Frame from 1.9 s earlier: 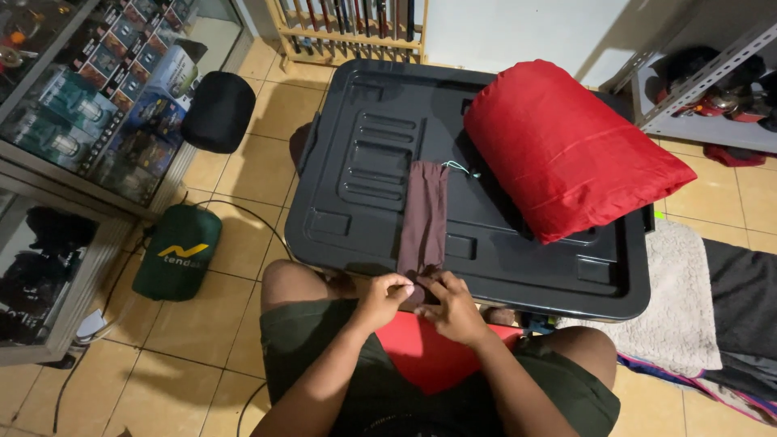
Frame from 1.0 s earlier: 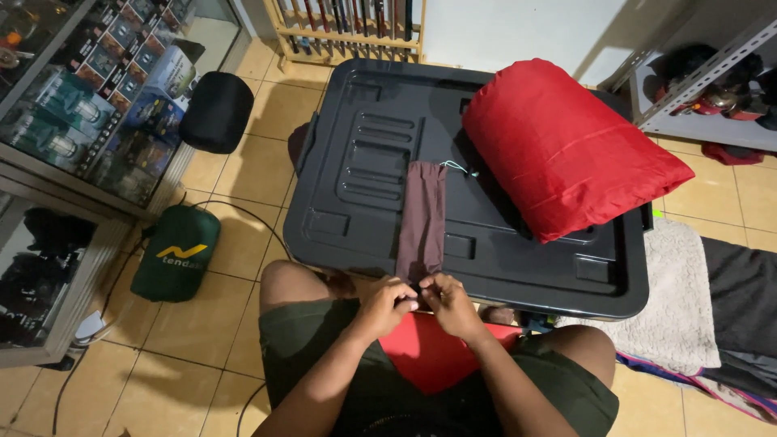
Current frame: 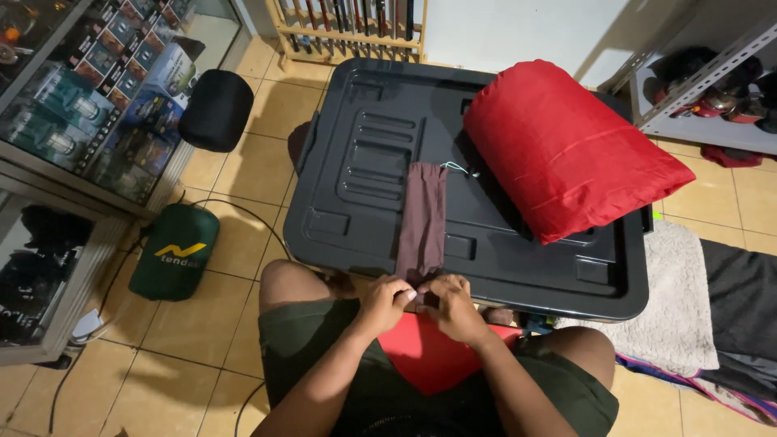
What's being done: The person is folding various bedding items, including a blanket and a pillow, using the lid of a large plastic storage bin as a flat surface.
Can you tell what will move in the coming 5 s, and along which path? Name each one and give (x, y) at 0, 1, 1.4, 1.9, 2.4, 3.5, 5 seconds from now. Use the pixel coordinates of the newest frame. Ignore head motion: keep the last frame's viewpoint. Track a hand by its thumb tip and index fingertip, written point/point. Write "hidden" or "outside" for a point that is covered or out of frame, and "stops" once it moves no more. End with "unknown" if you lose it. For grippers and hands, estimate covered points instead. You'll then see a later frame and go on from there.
left hand: (414, 295)/(411, 294) (417, 303)/(418, 296) (418, 298)/(420, 289) (416, 297)/(418, 289) (418, 301)/(418, 286) (414, 293)/(414, 281) (417, 286)/(421, 274)
right hand: (419, 309)/(420, 292) (419, 302)/(424, 296) (423, 299)/(427, 293) (426, 295)/(424, 287) (425, 298)/(428, 288) (425, 288)/(429, 282) (429, 279)/(433, 275)

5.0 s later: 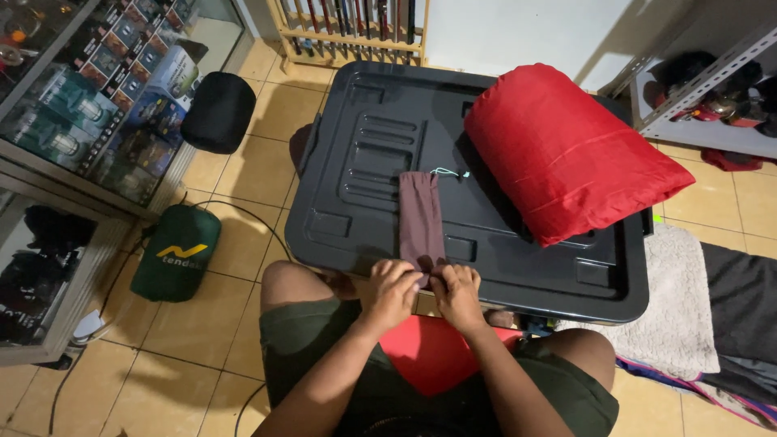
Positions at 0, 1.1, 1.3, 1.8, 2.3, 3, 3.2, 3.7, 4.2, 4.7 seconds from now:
left hand: (417, 288)/(422, 276) (408, 289)/(415, 278) (412, 289)/(415, 277) (414, 286)/(415, 276) (411, 276)/(412, 270) (412, 287)/(410, 273) (411, 285)/(410, 273) (411, 275)/(405, 276) (408, 277)/(413, 270) (418, 288)/(413, 268)

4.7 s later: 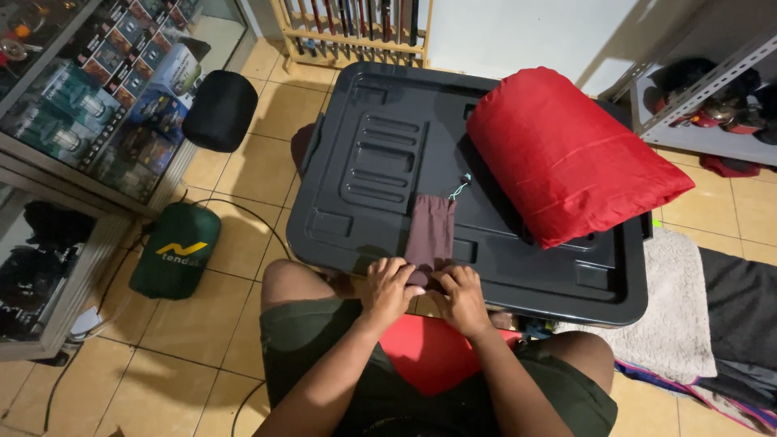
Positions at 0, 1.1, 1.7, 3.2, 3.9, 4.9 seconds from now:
right hand: (427, 293)/(432, 278) (433, 283)/(440, 284) (427, 294)/(431, 280) (435, 277)/(444, 277) (426, 291)/(433, 280) (429, 288)/(436, 279)

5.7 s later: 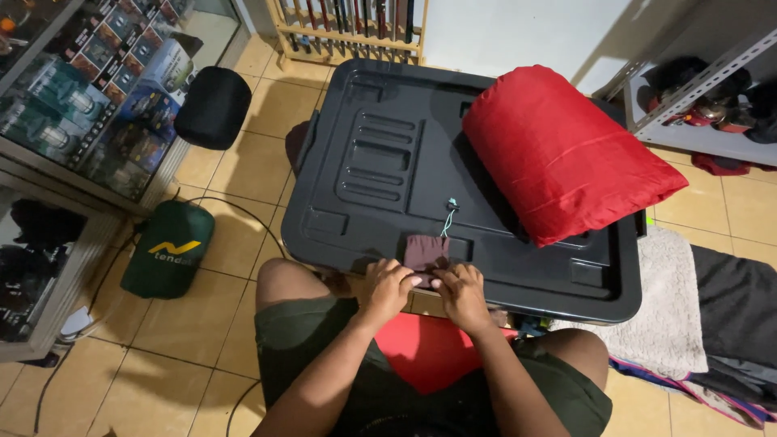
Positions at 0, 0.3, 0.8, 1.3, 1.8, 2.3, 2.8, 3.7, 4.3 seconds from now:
maroon drawstring pouch: (426, 262) (425, 264) (425, 262) (425, 266) (427, 269) (426, 274) (424, 278) (424, 285) (418, 298)
left hand: (419, 283)/(412, 276) (420, 279)/(411, 278) (421, 292)/(423, 277) (420, 287)/(421, 274) (424, 289)/(422, 276) (419, 290)/(420, 276) (419, 294)/(417, 277) (423, 299)/(423, 267) (436, 313)/(424, 300)

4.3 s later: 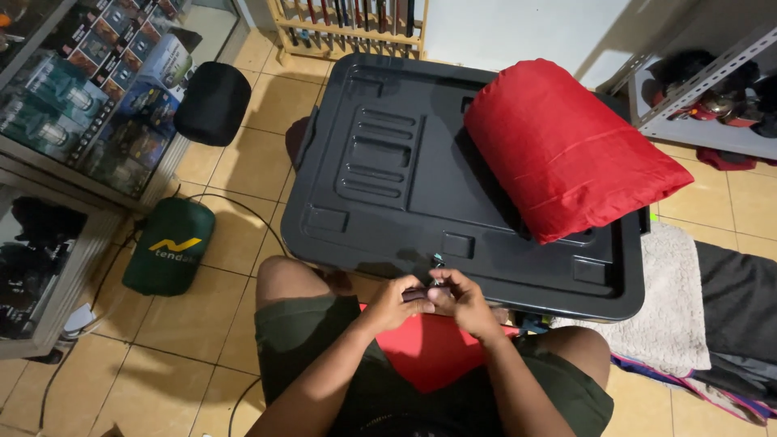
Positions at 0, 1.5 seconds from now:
right hand: (433, 291)/(434, 275) (452, 312)/(448, 287)

